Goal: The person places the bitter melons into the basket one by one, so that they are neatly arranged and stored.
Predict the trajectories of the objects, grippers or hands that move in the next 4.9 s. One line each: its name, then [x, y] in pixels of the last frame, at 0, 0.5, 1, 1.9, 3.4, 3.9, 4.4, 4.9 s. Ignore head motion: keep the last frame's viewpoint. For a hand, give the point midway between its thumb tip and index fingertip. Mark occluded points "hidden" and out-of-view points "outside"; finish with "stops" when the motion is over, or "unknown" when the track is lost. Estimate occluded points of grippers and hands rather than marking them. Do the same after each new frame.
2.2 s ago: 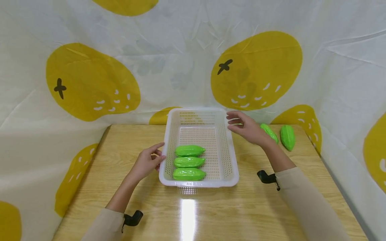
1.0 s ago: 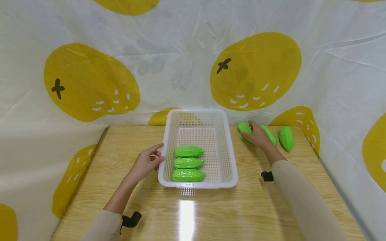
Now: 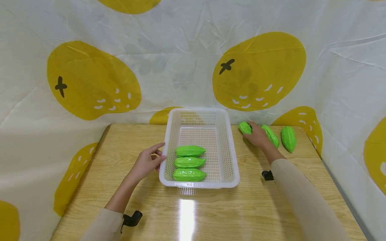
green bitter melon: [247, 130] [247, 124] [246, 119] [225, 109] [194, 126] [190, 133] [189, 139] [189, 140]
right hand: [250, 128] [250, 122] [248, 117] [226, 108] [195, 125] [190, 132] [189, 138] [189, 140]

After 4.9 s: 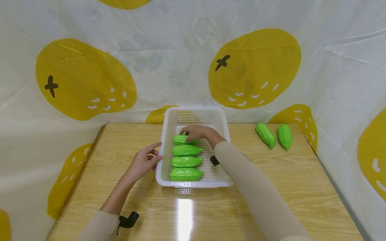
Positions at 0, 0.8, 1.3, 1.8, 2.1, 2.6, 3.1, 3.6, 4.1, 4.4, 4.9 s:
right hand: [186, 139] [185, 139] [185, 136] [187, 128] [193, 120] [215, 120] [250, 116] [269, 118] [270, 125] [269, 128] [268, 130]

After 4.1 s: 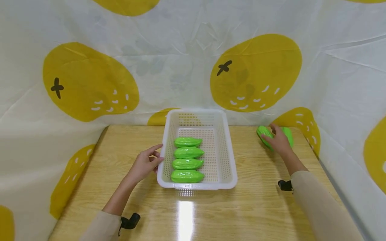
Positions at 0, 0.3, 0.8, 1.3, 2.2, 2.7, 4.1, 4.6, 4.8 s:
green bitter melon: [265, 136] [265, 135] [265, 135] [265, 134] [259, 125] [249, 116] [207, 114] [197, 120] [194, 122]
right hand: [271, 129] [269, 131] [269, 133] [269, 132] [263, 124] [252, 115] [209, 114] [199, 120] [195, 123]

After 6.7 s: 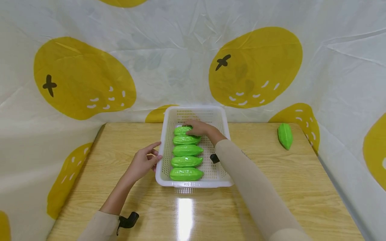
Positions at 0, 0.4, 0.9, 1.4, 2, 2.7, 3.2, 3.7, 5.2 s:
right hand: [187, 130] [187, 130] [188, 129] [191, 124] [196, 118] [243, 115] [278, 116] [293, 122] [291, 131]

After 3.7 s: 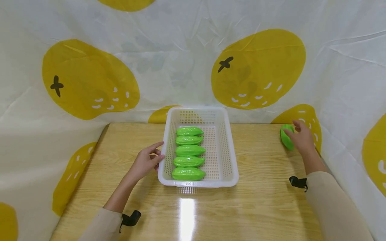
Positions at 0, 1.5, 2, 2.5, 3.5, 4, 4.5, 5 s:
green bitter melon: [287, 137] [288, 134] [275, 130] [260, 119] [213, 110] [195, 115] [189, 119] [187, 120]
right hand: [295, 124] [294, 132] [280, 129] [263, 118] [216, 110] [199, 115] [193, 119] [190, 120]

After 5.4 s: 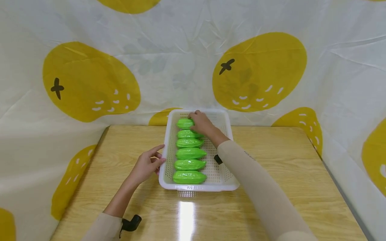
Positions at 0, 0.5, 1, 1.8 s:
right hand: [193, 123] [192, 123] [192, 123] [192, 107]

